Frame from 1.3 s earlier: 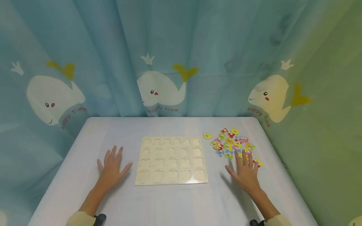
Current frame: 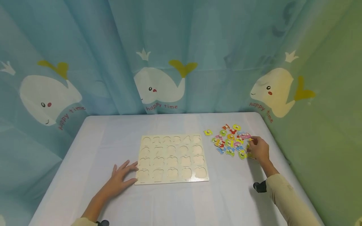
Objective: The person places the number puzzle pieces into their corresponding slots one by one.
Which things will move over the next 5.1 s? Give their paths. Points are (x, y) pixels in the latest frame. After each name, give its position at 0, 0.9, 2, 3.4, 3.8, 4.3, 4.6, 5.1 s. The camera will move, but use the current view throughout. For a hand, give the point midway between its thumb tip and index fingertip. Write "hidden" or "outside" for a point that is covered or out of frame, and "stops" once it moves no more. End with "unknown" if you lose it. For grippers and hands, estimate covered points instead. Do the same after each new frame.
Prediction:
pink number 0 puzzle piece: (245, 136) (244, 135) (225, 134) (172, 145) (165, 143) (157, 143) (153, 143) (147, 143)
right hand: (252, 140) (248, 134) (225, 131) (172, 142) (164, 141) (156, 141) (152, 139) (145, 141)

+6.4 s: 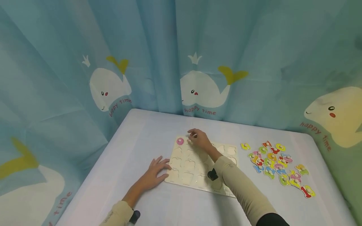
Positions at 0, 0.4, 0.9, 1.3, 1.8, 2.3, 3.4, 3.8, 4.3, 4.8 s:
red-orange number 1 puzzle piece: (266, 144) (266, 144) (266, 144) (266, 144) (265, 143) (264, 142) (229, 138) (215, 141) (201, 143) (195, 142)
right hand: (189, 135) (210, 134) (236, 134) (253, 135) (266, 141) (265, 141) (227, 136) (212, 139) (198, 142) (192, 141)

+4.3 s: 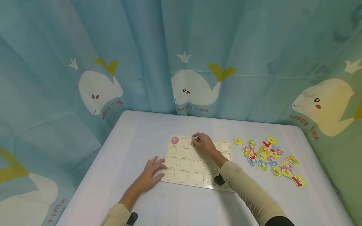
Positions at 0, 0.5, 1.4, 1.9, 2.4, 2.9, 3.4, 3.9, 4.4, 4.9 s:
red-orange number 1 puzzle piece: (195, 141) (188, 140) (184, 139) stops
right hand: (192, 140) (186, 139) (182, 138) (182, 139) (203, 132) (227, 133) (243, 137) (259, 141) (266, 145) (284, 149)

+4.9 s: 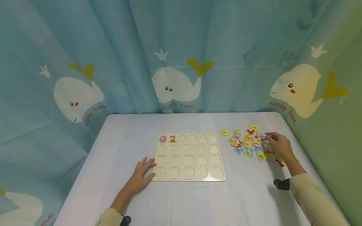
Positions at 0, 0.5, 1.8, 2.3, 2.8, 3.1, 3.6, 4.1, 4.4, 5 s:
blue number 2 puzzle piece: (238, 151) (238, 151) (238, 151) (238, 151) (238, 151) (238, 151) (236, 148) (226, 148) (215, 147) (195, 143)
right hand: (266, 136) (273, 141) (247, 130) (241, 129) (240, 129) (241, 133) (239, 145) (228, 145) (216, 144) (194, 142)

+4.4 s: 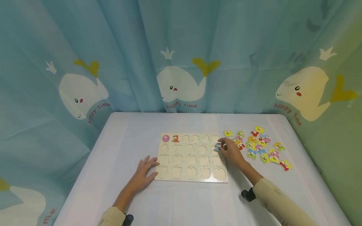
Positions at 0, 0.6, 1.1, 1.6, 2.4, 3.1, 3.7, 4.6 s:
blue number 2 puzzle piece: (218, 148) (198, 144) (192, 142) (187, 139) stops
right hand: (219, 145) (197, 142) (192, 140) (186, 137) (184, 137) (206, 135) (233, 136) (233, 135)

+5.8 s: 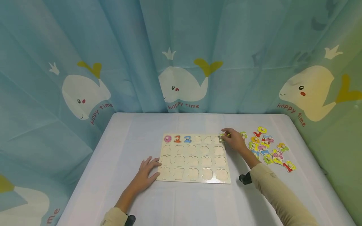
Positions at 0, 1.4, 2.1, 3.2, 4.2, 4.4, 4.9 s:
yellow-green number 3 puzzle piece: (222, 137) (210, 139) (208, 139) (205, 139) (200, 139) stops
right hand: (223, 134) (209, 138) (207, 138) (203, 137) (199, 139) stops

